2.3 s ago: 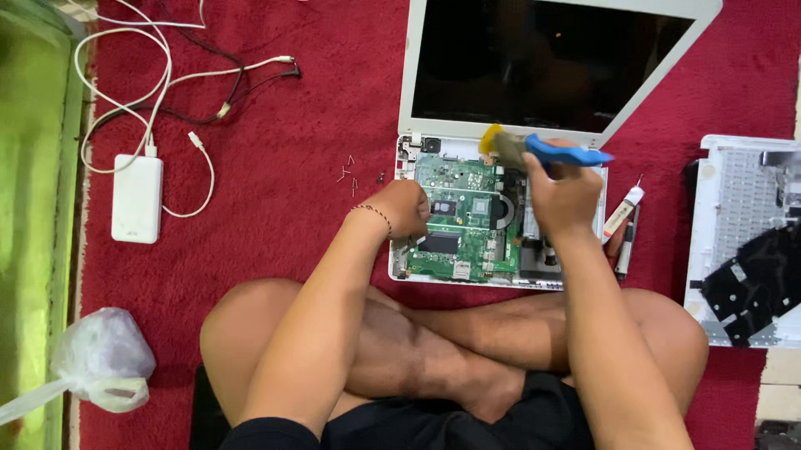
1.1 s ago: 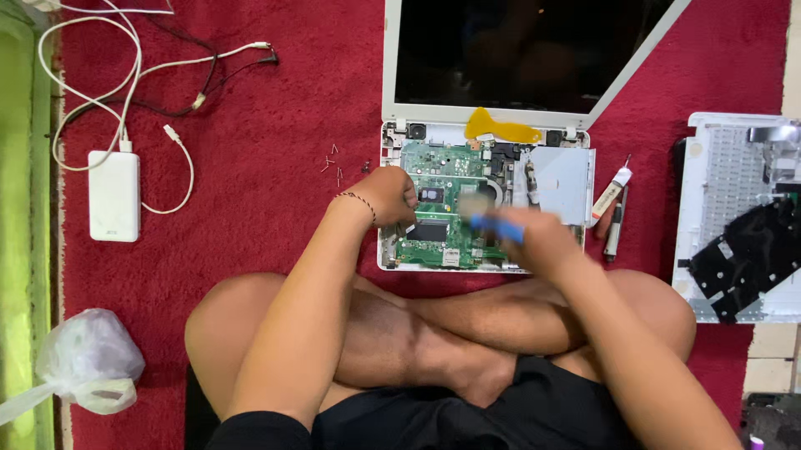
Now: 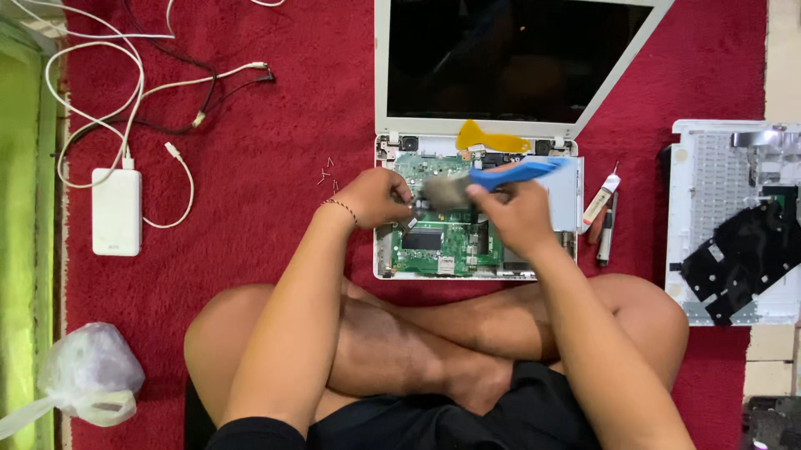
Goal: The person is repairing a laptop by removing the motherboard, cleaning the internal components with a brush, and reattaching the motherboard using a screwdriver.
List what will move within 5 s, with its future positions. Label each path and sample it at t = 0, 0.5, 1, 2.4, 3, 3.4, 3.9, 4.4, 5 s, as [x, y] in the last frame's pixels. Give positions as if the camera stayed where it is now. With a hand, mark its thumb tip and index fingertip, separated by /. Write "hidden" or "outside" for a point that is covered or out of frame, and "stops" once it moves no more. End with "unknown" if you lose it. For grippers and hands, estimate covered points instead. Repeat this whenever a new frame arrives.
blue-handled paintbrush: [491, 181] [535, 186] [673, 195] [639, 208] stops
small metal heatsink plate: [409, 220] [409, 221] [438, 195] [440, 188] [434, 204] stops
left hand: [411, 216]/[410, 206] [405, 217]/[406, 209] [434, 195]/[431, 176] [431, 195]/[435, 177] [405, 192]/[404, 188] [403, 194]/[403, 196] [400, 193]/[403, 198] [398, 192]/[401, 198] [406, 195]/[407, 191]
right hand: [467, 190]/[479, 182] [520, 197]/[540, 201] [658, 204]/[678, 184] [441, 205]/[447, 187] [438, 219]/[437, 204] stops

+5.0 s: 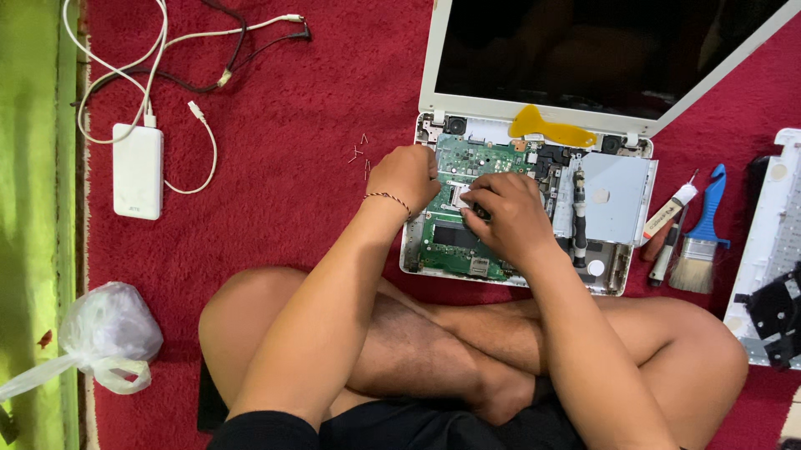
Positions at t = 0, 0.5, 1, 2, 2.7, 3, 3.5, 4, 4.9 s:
left hand: [431, 185]/[432, 179] [428, 185]/[429, 181] [433, 196]/[435, 190] [437, 200]/[438, 187] [437, 200]/[437, 189] [437, 201]/[438, 188] [438, 203]/[438, 189] [437, 201]/[437, 189] [486, 226]/[498, 198]
right hand: [466, 210]/[468, 200] [467, 211]/[467, 204] [468, 209]/[468, 203] [468, 209]/[470, 205] [469, 211]/[472, 208] [471, 210]/[471, 206] [470, 212]/[470, 207] [472, 213]/[471, 208] [593, 222]/[603, 197]

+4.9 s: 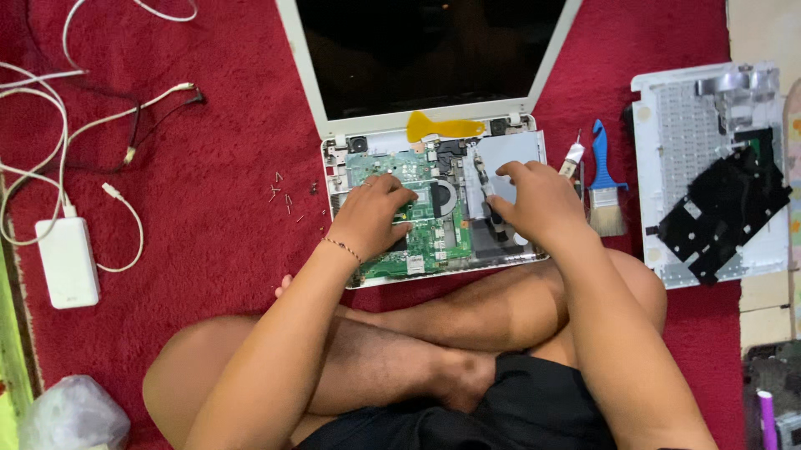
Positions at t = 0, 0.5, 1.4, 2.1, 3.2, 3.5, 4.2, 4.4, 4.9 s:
black and silver screwdriver: [489, 195] [494, 181] [420, 204] [459, 177] [462, 191] [465, 192] [451, 208] [443, 210] [437, 209]
tiny screw: hidden hidden hidden [367, 199] [381, 188] [384, 188] hidden hidden hidden
left hand: [407, 227]/[411, 199] [343, 194]/[341, 190] [308, 210]/[316, 213] [365, 204]/[361, 194] [383, 196]/[364, 179] [375, 188]/[363, 169] [394, 205]/[397, 203] [394, 199]/[395, 202] [393, 208]/[393, 204]
right hand: [498, 198]/[501, 173] [492, 190]/[497, 175] [428, 213]/[425, 195] [463, 175]/[473, 169] [466, 191]/[488, 183] [469, 191]/[492, 185] [450, 210]/[460, 197] [440, 212]/[448, 201] [434, 213]/[444, 202]

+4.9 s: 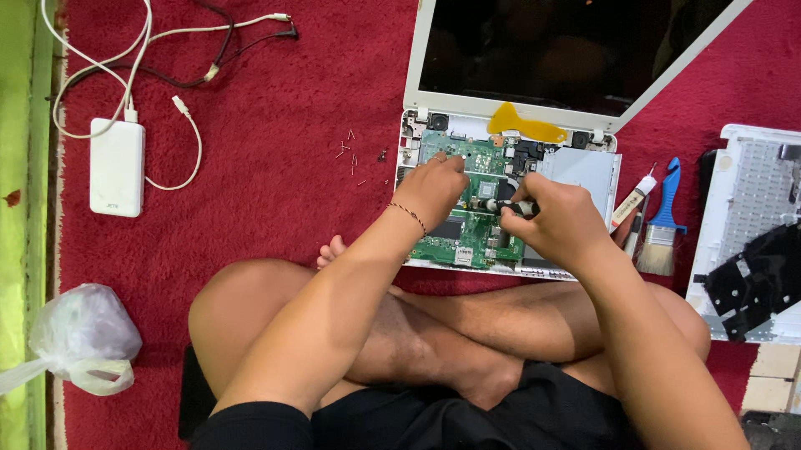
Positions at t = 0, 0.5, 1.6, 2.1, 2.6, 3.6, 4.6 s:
black and silver screwdriver: [511, 206] [484, 205] hidden hidden hidden hidden [496, 207]
left hand: [453, 194]/[455, 190] [452, 197]/[453, 192] [361, 183]/[367, 182] [363, 189]/[363, 192] [376, 196]/[375, 194] [431, 194]/[430, 196] [440, 205]/[435, 209]
right hand: [507, 209]/[520, 201] [478, 208]/[494, 194] [488, 202]/[507, 194] [487, 204]/[510, 200] [483, 203]/[500, 189] [488, 207]/[504, 187] [495, 213]/[508, 204]

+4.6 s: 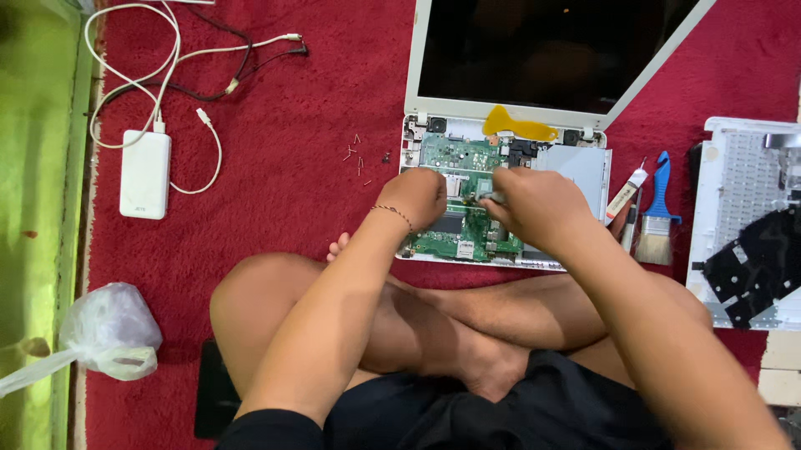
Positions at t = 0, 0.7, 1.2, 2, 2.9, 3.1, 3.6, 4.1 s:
black and silver screwdriver: [493, 196] [531, 195] [532, 195] [559, 183] [473, 162] [473, 162] [465, 161] [445, 163]
tiny screw: hidden [465, 177] [467, 176] [488, 163] hidden hidden hidden hidden
left hand: [441, 199]/[437, 204] [459, 182]/[463, 175] [458, 181]/[463, 175] [451, 193]/[458, 179] [467, 226]/[464, 195] [468, 225]/[466, 193] [474, 224]/[465, 196] [462, 237]/[463, 199]
right hand: [492, 201]/[504, 193] [537, 197]/[558, 190] [540, 196]/[558, 191] [555, 184]/[577, 180] [468, 163]/[479, 156] [466, 166]/[477, 157] [459, 168]/[467, 159] [443, 165]/[460, 145]

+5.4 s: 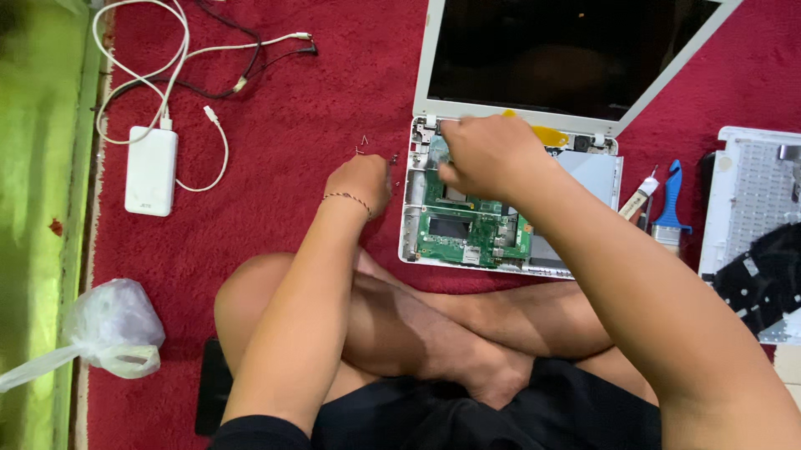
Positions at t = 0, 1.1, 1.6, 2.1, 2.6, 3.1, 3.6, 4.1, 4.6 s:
black and silver screwdriver: hidden hidden hidden hidden [486, 166] [566, 193] [563, 190] [559, 175] [523, 172]
tiny screw: hidden hidden hidden hidden [445, 156] [480, 173] [480, 171] hidden hidden
left hand: [384, 185]/[378, 188] [416, 190]/[418, 194] [417, 176]/[418, 180] [416, 168]/[415, 170] [438, 159]/[440, 156] [477, 174]/[480, 161] [479, 177]/[479, 160] [457, 206]/[465, 202] [462, 196]/[464, 194]
right hand: [437, 165]/[462, 145] [443, 169]/[461, 139] [452, 160]/[469, 144] [448, 169]/[460, 144] [480, 173]/[491, 163] [575, 195]/[598, 195] [573, 191]/[595, 191] [548, 173]/[568, 166] [516, 172]/[532, 169]

